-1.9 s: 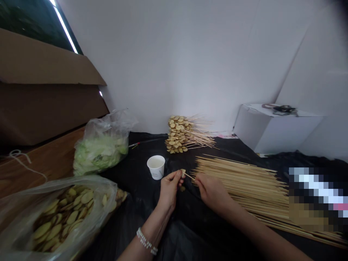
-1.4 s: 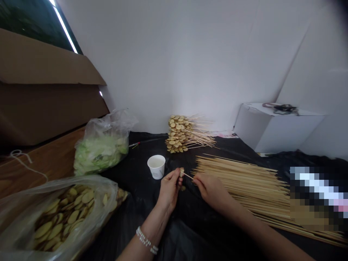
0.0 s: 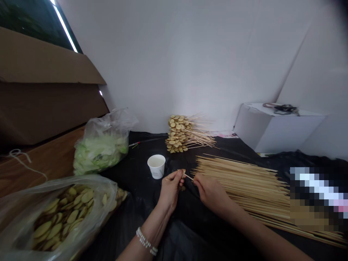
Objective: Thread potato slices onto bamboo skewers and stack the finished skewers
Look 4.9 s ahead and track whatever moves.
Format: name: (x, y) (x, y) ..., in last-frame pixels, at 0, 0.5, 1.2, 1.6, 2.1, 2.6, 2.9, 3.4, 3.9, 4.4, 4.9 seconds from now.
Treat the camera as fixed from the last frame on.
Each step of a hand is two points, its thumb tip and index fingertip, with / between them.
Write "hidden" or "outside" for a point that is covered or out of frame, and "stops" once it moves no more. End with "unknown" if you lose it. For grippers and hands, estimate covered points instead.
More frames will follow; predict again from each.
bamboo skewer: (190, 178) (183, 173) (180, 171) (180, 172) (183, 165) (174, 181) (181, 169) (191, 159) (188, 164) (191, 171) (189, 172)
angular potato slice: (184, 173) (188, 176) (189, 177) (191, 178) (191, 172) (182, 187) (190, 177) (197, 166) (197, 168) (199, 174) (198, 175)
round potato slice: hidden hidden hidden hidden hidden hidden hidden (188, 173) (179, 166) stops
left hand: (185, 171)/(185, 171) (190, 174)/(190, 174) (191, 175)/(191, 176) (191, 175)/(191, 177) (178, 178)/(182, 166) (173, 169)/(191, 169) (176, 168)/(191, 168) (185, 174)/(184, 171) (177, 169)/(177, 165) (175, 169)/(176, 164) (175, 168)/(176, 166)
right hand: (197, 181)/(196, 187) (195, 180)/(194, 186) (195, 180)/(195, 188) (196, 179)/(194, 185) (198, 176)/(197, 181) (185, 197)/(189, 198) (193, 181)/(195, 190) (197, 174)/(201, 180) (203, 172)/(204, 180) (206, 175)/(209, 185) (205, 176)/(208, 186)

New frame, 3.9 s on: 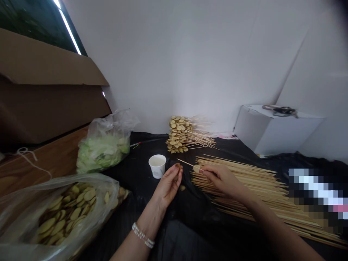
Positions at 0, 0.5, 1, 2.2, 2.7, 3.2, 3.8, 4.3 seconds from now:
bamboo skewer: (188, 164) (191, 171) (189, 172) stops
angular potato slice: (197, 168) (199, 173) (198, 175) (198, 175) (197, 175) (196, 176) stops

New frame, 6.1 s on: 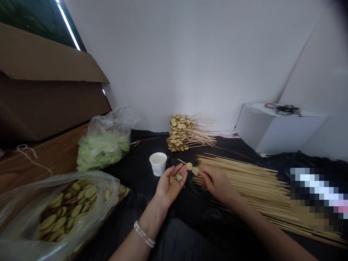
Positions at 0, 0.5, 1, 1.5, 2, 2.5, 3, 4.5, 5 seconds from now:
bamboo skewer: (185, 164) (185, 164) (185, 164) (184, 167) (184, 168) (185, 169) (183, 170) stops
angular potato slice: (195, 170) (195, 171) (195, 171) (195, 172) (195, 174) (195, 175) (193, 177) (192, 181) (191, 181)
round potato slice: (189, 166) (189, 166) (189, 167) (189, 169) (188, 170) (188, 172) (187, 173) stops
small potato wedge slice: (179, 177) (178, 173) (177, 169) (177, 166) (174, 164) (175, 164) (175, 165) (177, 167) (178, 167)
left hand: (178, 170)/(182, 165) (182, 172)/(180, 163) (180, 169)/(180, 165) (177, 168)/(177, 165) (173, 166)/(173, 161) (173, 166)/(172, 162) (173, 167)/(172, 163) (176, 169)/(175, 165) (177, 169)/(176, 165)
right hand: (201, 173)/(200, 180) (201, 173)/(200, 180) (201, 173)/(202, 181) (201, 174)/(202, 182) (201, 176)/(202, 184) (201, 176)/(201, 185) (199, 178)/(202, 188) (198, 182)/(199, 191) (197, 183)/(199, 193)

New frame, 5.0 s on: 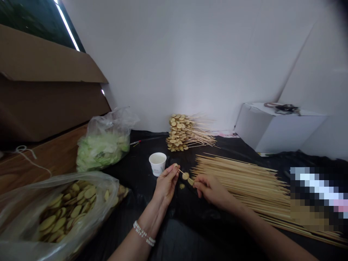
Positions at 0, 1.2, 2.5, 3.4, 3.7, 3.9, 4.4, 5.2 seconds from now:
angular potato slice: (191, 181) (190, 181) (191, 176) (193, 173) (192, 174) (192, 174) (192, 173) (191, 177)
round potato slice: (185, 175) (184, 176) (186, 171) (187, 168) (187, 168) (187, 168) (187, 168) (185, 172)
small potato slice: hidden hidden hidden hidden hidden hidden (180, 170) (172, 163)
left hand: (177, 169)/(175, 165) (178, 165)/(178, 166) (177, 164)/(182, 167) (179, 179)/(181, 166) (181, 184)/(183, 166) (182, 171)/(183, 166) (181, 168)/(181, 168) (172, 165)/(171, 164)
right hand: (196, 183)/(198, 193) (196, 183)/(198, 192) (196, 179)/(197, 188) (197, 175)/(199, 185) (197, 176)/(199, 185) (197, 176)/(199, 185) (197, 175)/(198, 184) (196, 180)/(197, 187)

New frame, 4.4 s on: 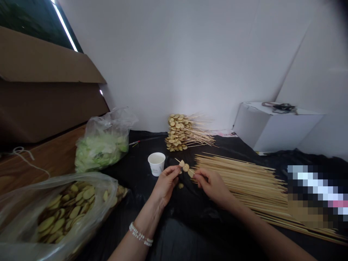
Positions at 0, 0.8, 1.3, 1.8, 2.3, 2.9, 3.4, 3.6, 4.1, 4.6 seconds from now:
bamboo skewer: (184, 166) (182, 171) stops
angular potato slice: (191, 173) (189, 176) (190, 177) (190, 179) stops
round potato slice: (186, 167) (184, 172) (184, 173) stops
small potato wedge slice: (182, 164) (180, 168) (180, 169) stops
small potato slice: (179, 170) (170, 163) (171, 163) (172, 163) (173, 165) (177, 166) (173, 163) stops
left hand: (180, 168)/(180, 168) (170, 165)/(170, 163) (170, 164)/(170, 164) (171, 166)/(171, 164) (175, 165)/(173, 165) (179, 167)/(178, 167) (175, 165)/(173, 164) (172, 165)/(171, 163) (174, 164)/(172, 164) (175, 165)/(173, 165)
right hand: (196, 175)/(197, 183) (195, 179)/(196, 187) (195, 180)/(196, 187) (195, 180)/(198, 190) (196, 182)/(198, 192) (195, 183)/(196, 191) (195, 181)/(197, 189) (195, 181)/(197, 190) stops

